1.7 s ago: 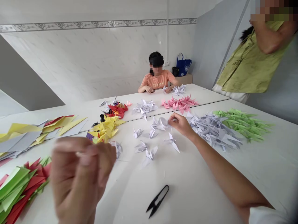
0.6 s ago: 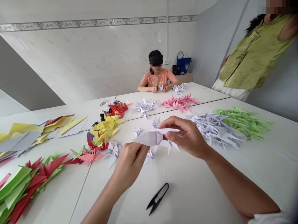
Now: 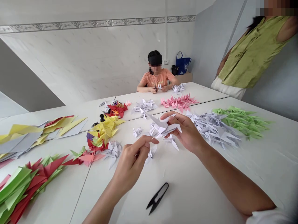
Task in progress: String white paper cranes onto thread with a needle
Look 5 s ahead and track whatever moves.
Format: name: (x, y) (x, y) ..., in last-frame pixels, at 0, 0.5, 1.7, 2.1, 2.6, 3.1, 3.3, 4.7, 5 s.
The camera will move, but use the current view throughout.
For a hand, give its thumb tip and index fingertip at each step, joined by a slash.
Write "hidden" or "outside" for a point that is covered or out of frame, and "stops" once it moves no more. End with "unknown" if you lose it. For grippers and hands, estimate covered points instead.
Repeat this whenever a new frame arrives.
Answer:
needle with white thread: (153, 139) (151, 140) (150, 139) hidden hidden hidden hidden (281, 80) (291, 83)
white paper crane: (163, 128) (160, 132) (155, 137) (154, 139) (153, 138) (152, 141) (154, 144) (173, 147) (176, 150)
left hand: (147, 142)/(155, 145) (148, 145)/(156, 146) (149, 141)/(149, 153) (149, 141)/(152, 152) (149, 143)/(150, 142) (149, 146)/(145, 133) (149, 147)/(153, 138) (160, 135)/(161, 130) (154, 124)/(152, 120)
right hand: (168, 116)/(161, 121) (162, 122)/(157, 126) (164, 133)/(165, 138) (163, 136)/(165, 140) (162, 138)/(165, 142) (160, 140)/(163, 141) (159, 141)/(160, 142) (293, 75)/(293, 81) outside/(296, 80)

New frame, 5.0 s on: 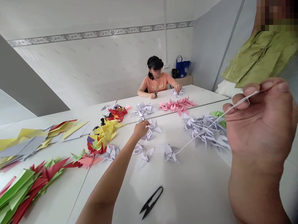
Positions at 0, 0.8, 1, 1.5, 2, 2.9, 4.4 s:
needle with white thread: (262, 91) (207, 107) (178, 121) (150, 136) (154, 129) (157, 128) hidden
white paper crane: (136, 132) (147, 122) (145, 128) (133, 130) (137, 133) (100, 159) (97, 170)
left hand: (151, 127)/(149, 124) (143, 125)/(144, 123) (142, 134)/(144, 131) (137, 136)/(136, 135) (134, 136)/(134, 132) (92, 160)/(92, 155) (136, 151)/(139, 154)
right hand: (271, 82)/(263, 90) (211, 97)/(211, 103) (179, 115)/(179, 120) (154, 139)/(157, 142) (157, 133)/(159, 137) (159, 130)/(161, 133) (148, 138)/(152, 137)

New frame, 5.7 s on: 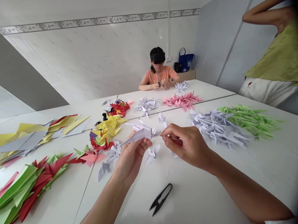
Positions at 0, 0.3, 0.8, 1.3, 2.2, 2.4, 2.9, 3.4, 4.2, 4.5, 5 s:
needle with white thread: (158, 134) (159, 135) (160, 132) hidden hidden hidden (95, 130) (76, 133) (133, 150) (147, 146) (154, 136)
white paper crane: (179, 154) (179, 154) (179, 154) (179, 154) (179, 154) (179, 154) (179, 154) (179, 143) (176, 153) stops
white paper crane: (141, 132) (141, 132) (149, 135) (152, 140) (155, 141) (156, 141) (172, 120) (170, 119) (166, 163) (169, 159) (170, 160)
left hand: (145, 134)/(143, 134) (145, 135)/(143, 135) (147, 136)/(146, 135) (146, 140)/(146, 143) (146, 141)/(149, 144) (148, 141)/(150, 144) (96, 132)/(86, 137) (78, 128)/(69, 131) (132, 144)/(128, 143) (146, 143)/(149, 143) (149, 140)/(157, 144)
right hand: (166, 138)/(166, 142) (167, 138)/(167, 143) (163, 138)/(163, 141) (158, 141)/(161, 142) (161, 140)/(164, 143) (162, 140)/(164, 144) (174, 118)/(177, 121) (174, 117)/(176, 120) (161, 119)/(161, 115) (166, 112)/(166, 110) (162, 120)/(163, 121)

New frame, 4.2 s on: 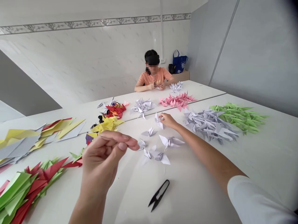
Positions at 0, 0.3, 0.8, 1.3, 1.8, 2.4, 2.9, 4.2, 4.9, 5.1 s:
needle with white thread: (130, 146) (143, 144) (150, 135) (147, 136) hidden hidden hidden (196, 100) (252, 78) (267, 73)
white paper crane: (170, 142) (170, 142) (170, 142) (170, 142) (170, 142) (170, 142) (170, 142) (170, 142) (180, 148) (183, 149)
white paper crane: (161, 156) (164, 153) (164, 155) (164, 155) (164, 155) (164, 155) (164, 155) (164, 155) (182, 152) (187, 151)
white paper crane: (159, 121) (162, 114) (158, 120) (154, 128) (152, 136) (151, 135) (152, 136) (153, 137) (164, 131) (169, 128)
left hand: (129, 141)/(126, 141) (142, 141)/(146, 141) (145, 138)/(153, 142) (144, 138)/(150, 142) (145, 141)/(143, 128) (142, 140)/(143, 123) (148, 142)/(147, 126) (151, 143)/(149, 137) (163, 135)/(158, 131) (168, 133)/(164, 129)
right hand: (157, 119)/(157, 116) (162, 113)/(162, 111) (157, 120)/(158, 120) (161, 122)/(159, 123) (163, 129)/(159, 126) (161, 129)/(158, 127) (156, 134)/(158, 136) (203, 95)/(201, 102) (263, 74)/(258, 80) (287, 69)/(274, 76)

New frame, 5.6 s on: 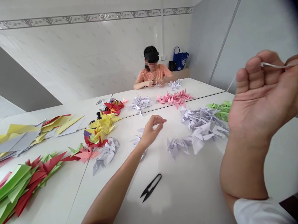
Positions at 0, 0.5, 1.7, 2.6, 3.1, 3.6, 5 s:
needle with white thread: (278, 66) (221, 85) (181, 105) (148, 137) hidden hidden hidden
white paper crane: (174, 147) (190, 155) (183, 155) (183, 155) (183, 155) (183, 155) (173, 129)
white paper crane: (184, 145) (203, 152) (189, 162) (189, 162) (189, 162) (189, 162) (179, 110)
white paper crane: (201, 136) (198, 135) (182, 124) hidden hidden hidden hidden
white paper crane: hidden (142, 153) (145, 137) (151, 146) (151, 149) (154, 152) (177, 15)
left hand: (162, 124)/(161, 121) (135, 136)/(133, 137) (143, 136)/(147, 139) (140, 143)/(145, 144) (140, 144)/(145, 143) (142, 149)/(151, 141) (134, 135)/(138, 131)
right hand: outside/(284, 69) (237, 70)/(229, 79) (180, 96)/(181, 103) (149, 139)/(150, 141) (146, 142)/(149, 145) (145, 143)/(149, 147) outside

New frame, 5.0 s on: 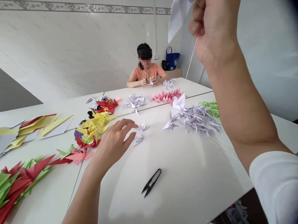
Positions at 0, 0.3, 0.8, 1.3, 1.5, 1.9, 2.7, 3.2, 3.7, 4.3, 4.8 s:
needle with white thread: hidden hidden hidden (173, 106) (186, 102) (177, 98) (156, 111) (143, 130) stops
white paper crane: (173, 123) (162, 137) (157, 145) (157, 145) (163, 136) (164, 138) (166, 149) stops
white paper crane: (179, 106) (165, 129) (159, 138) (159, 138) (164, 129) (161, 129) (163, 133) hidden hidden hidden hidden
white paper crane: (179, 14) (150, 107) (145, 129) (122, 122) (124, 130) hidden hidden hidden hidden hidden hidden
white paper crane: (138, 139) (138, 139) (138, 139) (138, 139) (138, 139) (138, 139) (138, 125) (128, 124) stops
left hand: (134, 131)/(138, 128) (138, 135)/(135, 127) (137, 135)/(138, 135) (118, 126)/(117, 126) (120, 132)/(121, 131) (127, 138)/(132, 132) (132, 130)/(135, 130) (130, 128)/(129, 123) (131, 128)/(129, 124) (130, 125)/(128, 125) (129, 125)/(126, 124)
right hand: outside (152, 98)/(160, 107) (146, 121)/(154, 126) (173, 99)/(177, 102) (186, 89)/(188, 96) (181, 92)/(183, 102) (159, 114)/(162, 118) (147, 133)/(153, 136) stops

